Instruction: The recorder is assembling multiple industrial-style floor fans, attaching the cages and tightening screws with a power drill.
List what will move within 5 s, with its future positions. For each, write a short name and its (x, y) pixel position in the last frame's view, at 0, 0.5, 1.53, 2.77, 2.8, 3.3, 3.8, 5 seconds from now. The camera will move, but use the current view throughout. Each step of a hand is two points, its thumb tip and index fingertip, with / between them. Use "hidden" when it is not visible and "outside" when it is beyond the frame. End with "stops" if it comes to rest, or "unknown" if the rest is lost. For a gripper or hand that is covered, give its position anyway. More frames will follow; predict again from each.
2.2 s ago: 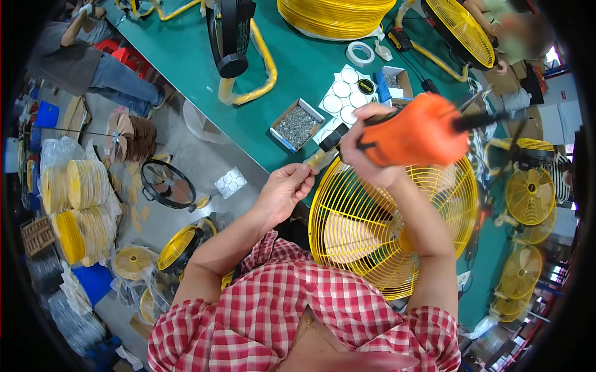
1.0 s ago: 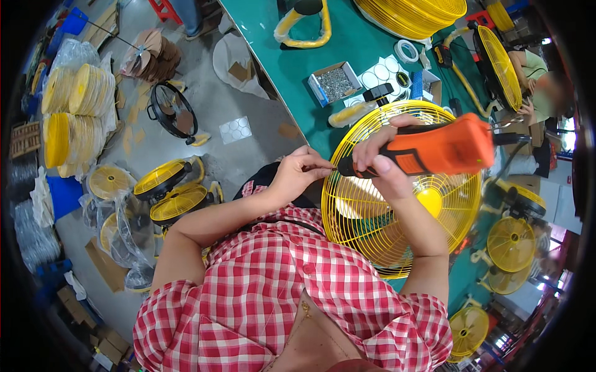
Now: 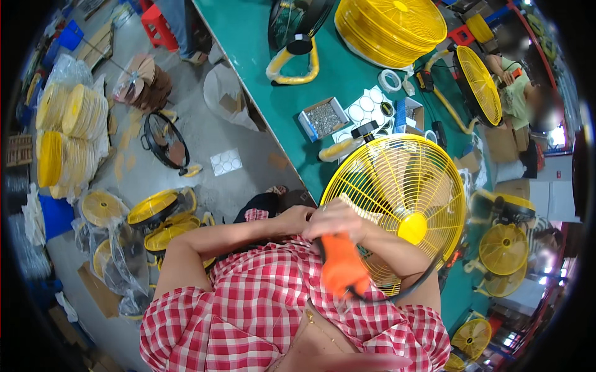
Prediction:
orange corded power drill: (341, 260) (490, 286) (457, 364) (401, 308) (399, 307) (405, 289) (383, 293) (479, 309)
yellow floor fan: (396, 214) (409, 215) (409, 215) (409, 215) (409, 215) (387, 161) (382, 161) (389, 163)
left hand: (321, 229)/(321, 220) (320, 128)/(319, 125) (305, 89)/(309, 88) (353, 250)/(356, 255) (353, 248)/(358, 251) (336, 245)/(339, 248) (342, 257)/(344, 255) (396, 240)/(396, 243)
right hand: (318, 242)/(311, 231) (493, 300)/(521, 270) outside/(479, 364) (378, 304)/(416, 302) (373, 300)/(413, 299) (374, 279)/(417, 270) (357, 272)/(383, 269) (480, 312)/(500, 295)

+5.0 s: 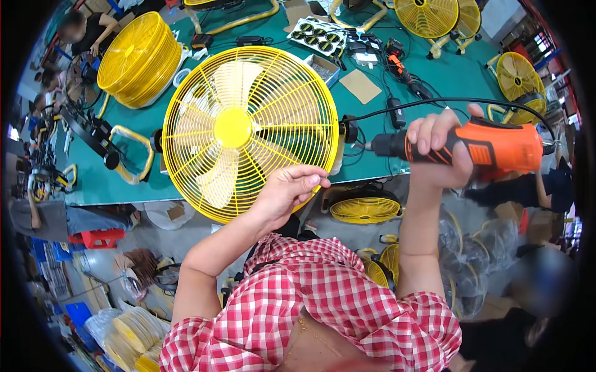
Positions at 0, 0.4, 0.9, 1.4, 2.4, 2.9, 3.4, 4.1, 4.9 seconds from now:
orange corded power drill: (461, 146) (455, 157) (469, 157) (433, 139) (453, 123) (491, 144) (483, 141) (454, 86) (448, 52)
yellow floor fan: (248, 135) (248, 135) (248, 135) (253, 137) (259, 144) stops
small metal screw: hidden (332, 160) (344, 169) hidden hidden hidden hidden hidden hidden
small metal screw: hidden hidden hidden hidden hidden (341, 131) (333, 132) (324, 75) hidden
left hand: (317, 178)/(323, 174) (324, 160)/(329, 154) (339, 162)/(344, 163) (340, 123)/(352, 124) (341, 82)/(353, 86) (323, 125)/(331, 130) (318, 121)/(327, 128) (310, 66)/(317, 69) (316, 46)/(316, 45)
right hand: (463, 152)/(471, 100) (461, 177)/(476, 117) (466, 186)/(480, 128) (392, 128)/(426, 100) (420, 112)/(439, 86) (507, 161)/(517, 100) (481, 167)/(500, 100) (475, 105)/(489, 59) (430, 39)/(446, 24)

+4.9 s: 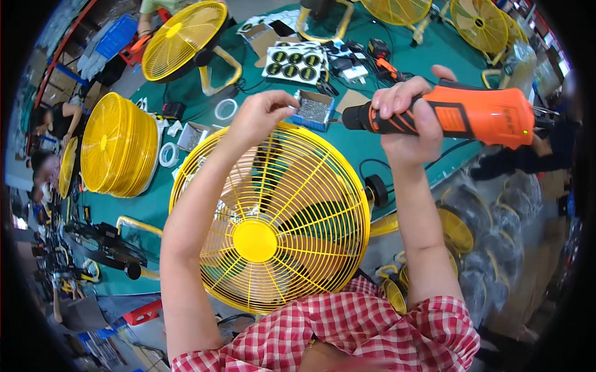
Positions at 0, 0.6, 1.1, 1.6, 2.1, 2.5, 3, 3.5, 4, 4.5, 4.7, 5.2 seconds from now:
orange corded power drill: (442, 113) (461, 175) (470, 178) (481, 151) (485, 153) (476, 140) (426, 70) (361, 68) (339, 99) (332, 57) (361, 77) (361, 136)
yellow floor fan: (268, 221) (268, 221) (268, 221) (268, 221) (268, 221) (268, 221) (268, 221) (268, 222) (269, 220) (268, 222) (265, 224) (271, 209)
small metal screw: hidden hidden hidden hidden (325, 185) (331, 187) (314, 129) hidden hidden hidden hidden hidden
left hand: (291, 112)/(290, 109) (307, 112)/(306, 111) (294, 119)/(293, 117) (347, 85)/(345, 86) (320, 189)/(325, 178) (324, 191)/(331, 183) (299, 137)/(308, 128) (280, 135)/(298, 130) (291, 121)/(281, 131) (279, 114)/(274, 116) (239, 144)/(240, 133) (212, 281)/(209, 276)
right hand: (421, 106)/(434, 66) (455, 169)/(458, 151) (470, 170)/(472, 155) (488, 152)/(483, 120) (509, 178)/(494, 95) (492, 158)/(474, 79) (397, 88)/(387, 32) (309, 105)/(309, 57) (288, 132)/(282, 92) (304, 89)/(303, 58) (350, 80)/(357, 70) (330, 115)/(326, 110)

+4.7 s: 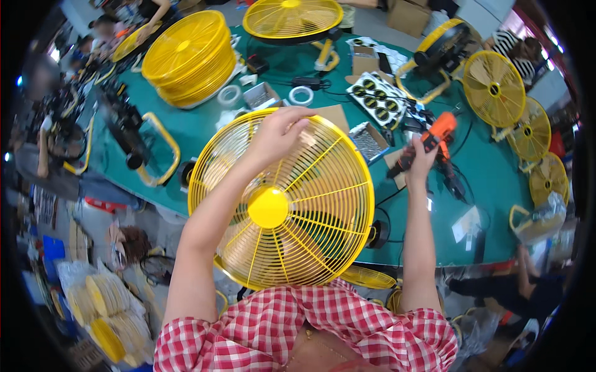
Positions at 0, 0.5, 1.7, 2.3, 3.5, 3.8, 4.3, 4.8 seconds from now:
orange corded power drill: (425, 143) (399, 185) stops
yellow floor fan: (279, 200) (284, 194) (312, 205) (311, 204) (312, 198) stops
white sticker sheet: hidden hidden (241, 133) (232, 126) (188, 136) (235, 146) (218, 153) hidden
round black logo sticker: hidden hidden (252, 117) (242, 107) (240, 101) (317, 126) (267, 218) (274, 239)
left hand: (309, 127)/(314, 119) (198, 214)/(196, 209) (237, 125)/(223, 126) (228, 119)/(229, 116) (189, 138)/(194, 123) (230, 133)/(228, 127) (248, 222)/(255, 214) (265, 236)/(263, 232)
right hand: (415, 140)/(425, 137) (382, 155)/(381, 150) (290, 256)/(295, 234) (289, 257)/(293, 237) (227, 102)/(229, 100) (301, 126)/(300, 123) (253, 246)/(250, 237) (284, 256)/(290, 251)

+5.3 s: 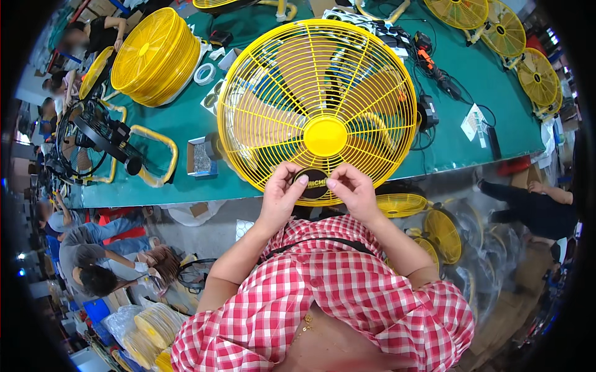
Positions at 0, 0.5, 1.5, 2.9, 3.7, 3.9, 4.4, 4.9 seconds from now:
yellow floor fan: (319, 116) (319, 116) (319, 116) (311, 121) (345, 87) (361, 43) (372, 27) (381, 30)
round black logo sticker: (312, 183) (325, 160) (326, 141) hidden hidden hidden hidden hidden
black and red battery pack: (298, 84) (298, 84) (298, 84) (298, 84) (298, 84) (296, 85) (294, 83) (313, 73)
left hand: (303, 177)/(302, 169) (308, 166)/(306, 166) (310, 148)/(306, 149) (340, 184)/(336, 182) (338, 44)/(321, 35) (338, 44)/(320, 29) (351, 42)/(318, 37) (349, 32)/(312, 38)
right hand: (329, 183)/(330, 181) (344, 162)/(344, 163) (343, 141)/(342, 143) (417, 60)/(409, 73) (282, 115)/(274, 118) (275, 116)/(265, 109) (299, 64)/(285, 66) (314, 66)/(287, 68)

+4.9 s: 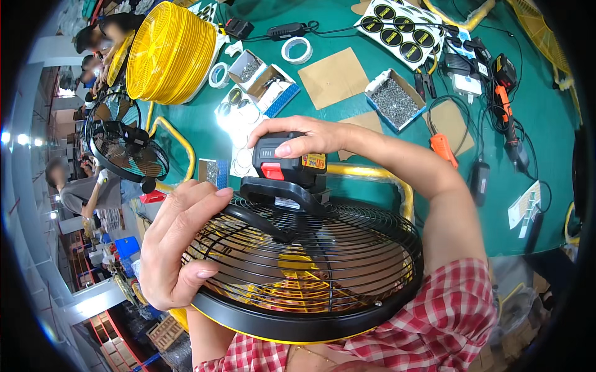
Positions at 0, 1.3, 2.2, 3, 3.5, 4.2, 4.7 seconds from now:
yellow floor fan: (303, 265) (292, 266) (298, 270) (318, 243) (309, 160) (293, 133) (293, 133)
black and red battery pack: (289, 158) (277, 157) (292, 159) hidden hidden hidden (317, 75)
yellow floor fan: (416, 251) (416, 251) (416, 251) (416, 251) (416, 251) (415, 221) (405, 244)
left hand: (216, 274)/(217, 195) (215, 289)/(222, 192) (213, 297)/(225, 191) (258, 250)/(253, 194) (235, 117)/(263, 89) (346, 248)/(348, 249) (369, 218)/(368, 218)
right hand: (281, 160)/(253, 148) (302, 158)/(270, 147) (327, 184)/(274, 142) (345, 135)/(328, 108) (476, 268)/(479, 262) (425, 208)/(431, 203) (392, 249)/(397, 248)

